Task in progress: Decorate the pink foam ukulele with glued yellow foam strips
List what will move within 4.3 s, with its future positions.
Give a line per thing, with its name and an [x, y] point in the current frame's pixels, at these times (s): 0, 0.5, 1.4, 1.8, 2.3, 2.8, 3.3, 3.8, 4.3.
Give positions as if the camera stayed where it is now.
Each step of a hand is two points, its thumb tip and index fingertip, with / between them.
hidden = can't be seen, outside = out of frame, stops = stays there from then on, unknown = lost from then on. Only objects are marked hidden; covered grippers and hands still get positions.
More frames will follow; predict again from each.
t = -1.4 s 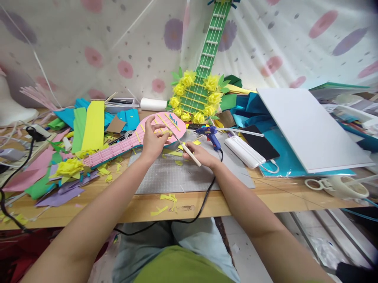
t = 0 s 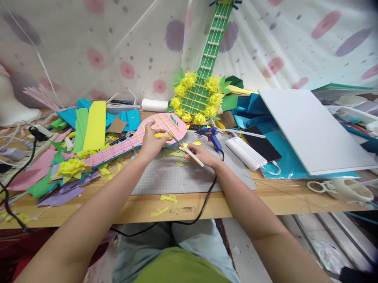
white-handled scissors: [184, 147] [183, 147] [185, 148] [186, 148] [186, 148] [191, 147] [191, 149] stops
thin yellow foam strip: [161, 135] [159, 135] [158, 133] [158, 133] [158, 133] [162, 136] [166, 137] [169, 143] [169, 146]
left hand: [170, 138]/[156, 121] [170, 136]/[160, 128] [168, 134]/[157, 125] [169, 135]/[157, 125] [167, 136]/[157, 124] [167, 137]/[160, 126] [171, 142]/[166, 134] [176, 148]/[176, 147] [173, 149]/[174, 150]
right hand: [182, 158]/[188, 155] [182, 157]/[188, 155] [183, 157]/[189, 155] [183, 157]/[190, 156] [184, 158]/[190, 156] [188, 157]/[196, 155] [197, 157]/[197, 151] [205, 139]/[211, 134] [203, 135]/[204, 142]

